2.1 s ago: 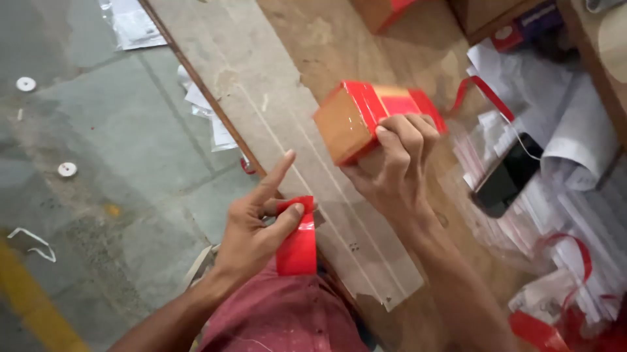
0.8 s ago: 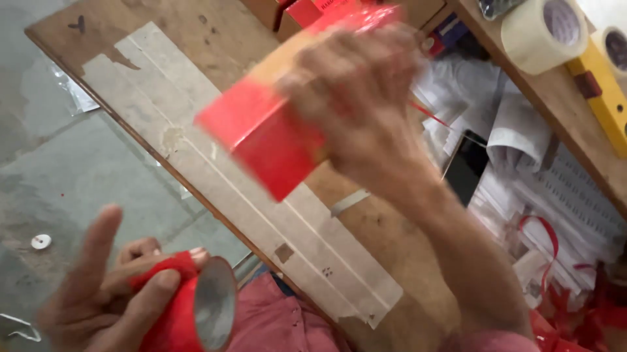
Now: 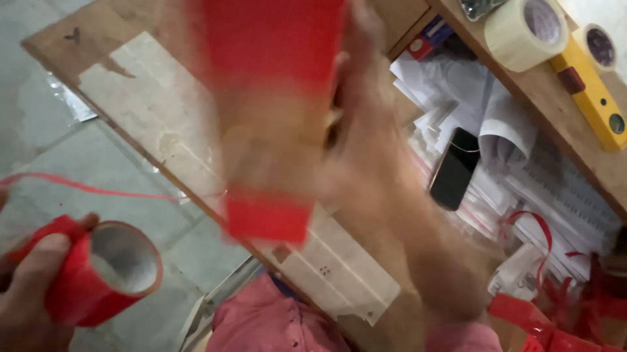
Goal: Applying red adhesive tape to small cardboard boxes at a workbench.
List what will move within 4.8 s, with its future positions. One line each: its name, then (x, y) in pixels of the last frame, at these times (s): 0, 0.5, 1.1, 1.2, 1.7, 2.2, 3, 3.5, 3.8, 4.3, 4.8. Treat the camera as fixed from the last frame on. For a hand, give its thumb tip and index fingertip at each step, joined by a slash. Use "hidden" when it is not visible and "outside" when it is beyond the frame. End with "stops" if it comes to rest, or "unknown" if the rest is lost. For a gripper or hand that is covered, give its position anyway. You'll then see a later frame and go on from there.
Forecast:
small cardboard box with red tape: (274, 112) (346, 64) (335, 40) (337, 39) (347, 41) stops
red adhesive tape roll: (103, 272) (137, 274) (155, 277) (156, 279) (179, 286) (328, 315) (265, 329) (284, 290) (285, 283) stops
small cardboard box with red tape: (518, 312) (518, 312) (518, 312) (518, 312) (518, 312) (518, 312) (518, 312) (518, 312) (518, 312) (518, 312) outside
left hand: (66, 250)/(23, 201) (101, 240)/(72, 197) (123, 244)/(97, 200) (124, 244)/(98, 200) (155, 250)/(129, 200) (333, 297)/(340, 229) (284, 325)/(258, 252) (295, 283)/(263, 229) (274, 277)/(248, 233) (267, 272)/(247, 270) (297, 314)/(286, 319)
right hand: (247, 147)/outside (342, 60)/(377, 47) (304, 83)/(350, 38) (307, 81)/(350, 35) (286, 119)/(333, 55) (337, 296)/(336, 273) (297, 286)/(301, 288) (314, 270)/(339, 241) (415, 275)/(437, 262) outside (459, 342)/outside

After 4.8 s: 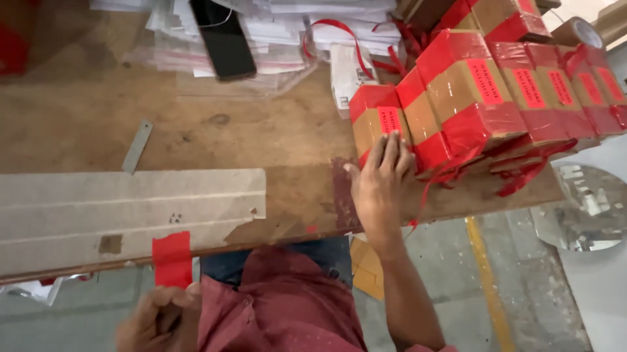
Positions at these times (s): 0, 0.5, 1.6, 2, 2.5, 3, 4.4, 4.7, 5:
small cardboard box with red tape: (380, 127) (356, 131) (194, 225) (206, 206) (218, 178) (229, 173) (237, 191) (237, 208) (227, 186)
flat metal cutter blade: (137, 147) (137, 147) (126, 180) (150, 170) (206, 140) (279, 100) (309, 149) (313, 152) (315, 153)
left hand: (194, 289)/(181, 301) (208, 286)/(198, 301) (232, 258)/(176, 199) (224, 250)/(183, 186) (294, 317)/(322, 308) (216, 201)/(183, 155) (216, 233)/(210, 199) (217, 242)/(181, 181) (195, 224)/(173, 180)
right hand: (344, 171)/(380, 137) (329, 164)/(354, 137) (157, 172)/(133, 167) (162, 156)/(148, 145) (212, 26)/(229, 31) (284, 111)/(288, 97) (320, 152)/(316, 144) (325, 154)/(322, 147) (327, 159)/(324, 147)

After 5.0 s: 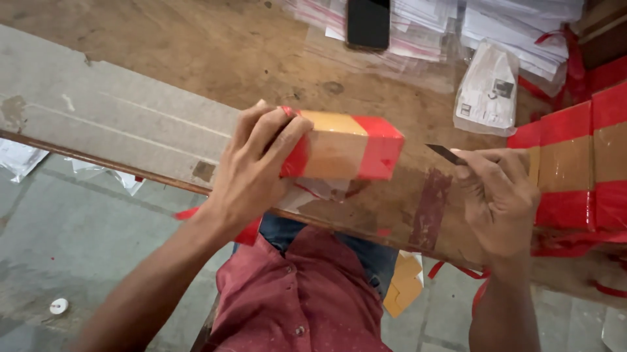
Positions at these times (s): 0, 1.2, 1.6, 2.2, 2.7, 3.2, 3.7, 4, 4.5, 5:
small cardboard box with red tape: (335, 147) (330, 158) (327, 157) (326, 163) (324, 154) (324, 153) (322, 152) (323, 152) (320, 155) (327, 156)
flat metal cutter blade: (449, 155) (380, 133) (402, 134) (373, 192) (364, 188) (351, 186) (341, 185) (339, 185) (356, 190) (355, 190)
left hand: (297, 170)/(306, 122) (310, 177)/(321, 152) (309, 178)/(315, 171) (316, 185)/(308, 177) (310, 185)/(307, 171) (307, 184)/(306, 171) (305, 186)/(305, 172) (305, 185)/(305, 171) (301, 187)/(301, 172) (299, 191)/(266, 112)
right hand: (456, 166)/(461, 153) (398, 143)/(389, 125) (417, 142)/(410, 124) (402, 208)/(385, 184) (395, 209)/(376, 184) (387, 213)/(366, 183) (369, 210)/(352, 178) (366, 218)/(351, 180) (370, 220)/(368, 183) (379, 210)/(363, 184)

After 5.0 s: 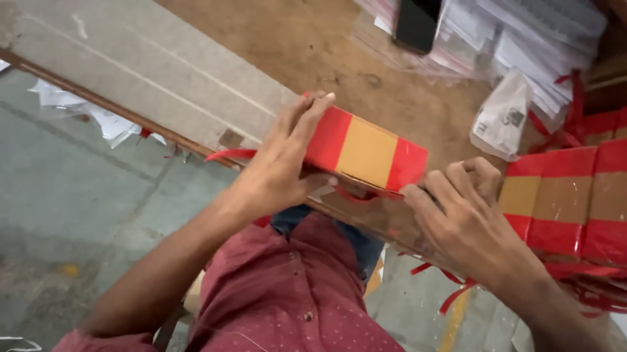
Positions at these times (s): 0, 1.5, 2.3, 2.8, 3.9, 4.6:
small cardboard box with red tape: (362, 154) (368, 146) (368, 144) (368, 145) (364, 140) (370, 148)
flat metal cutter blade: (395, 194) (400, 172) (397, 171) (402, 173) hidden (500, 138)
left hand: (331, 184)/(330, 98) (340, 181)/(324, 96) (341, 181)/(325, 95) (340, 181)/(323, 94) (337, 180)/(316, 95) (338, 180)/(322, 93)
right hand: (415, 218)/(407, 191) (436, 197)/(416, 165) (420, 176)/(418, 154) (425, 180)/(415, 162) (353, 159)/(339, 163) (517, 132)/(530, 125)

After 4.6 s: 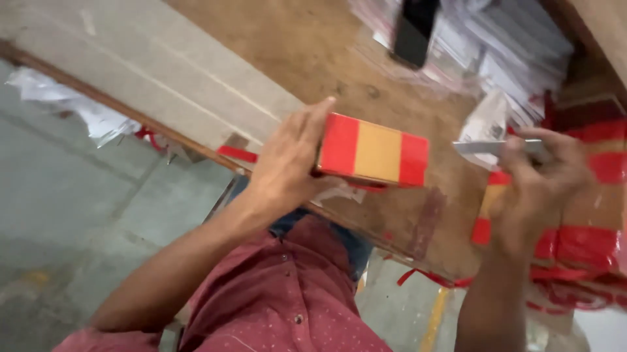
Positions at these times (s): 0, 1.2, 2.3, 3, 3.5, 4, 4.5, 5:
small cardboard box with red tape: (373, 153) (360, 140) (361, 142) (357, 143) (358, 143) (359, 141) (358, 144) (357, 128)
flat metal cutter blade: (495, 148) (442, 156) stops
left hand: (339, 183)/(329, 97) (340, 193)/(362, 170) (337, 185)/(366, 171) (343, 187)/(364, 171) (337, 186)/(367, 174) (339, 192)/(371, 172) (345, 158)/(366, 139) (344, 151)/(350, 132)
right hand: (512, 142)/(524, 136) (379, 189)/(375, 122) (377, 177)/(372, 120) (379, 179)/(371, 123) (412, 156)/(383, 115) (385, 179)/(368, 129) (379, 177)/(361, 140) (365, 164)/(365, 106)

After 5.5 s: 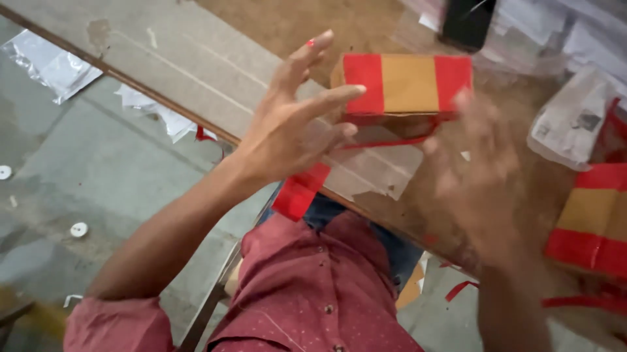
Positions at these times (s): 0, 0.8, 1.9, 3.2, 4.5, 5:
red adhesive tape roll: (296, 197) (293, 215) (396, 221) (415, 265) (435, 253) (466, 168)
left hand: (349, 131)/(355, 94) (296, 177)/(299, 175) (386, 244)/(387, 232) (400, 221)/(463, 319) (435, 237)/(432, 215) (479, 101)/(457, 101)
right hand: (430, 145)/(456, 104) (335, 199)/(337, 184) (422, 209)/(404, 172) (414, 254)/(405, 225) (422, 229)/(421, 218) (449, 180)/(456, 167)

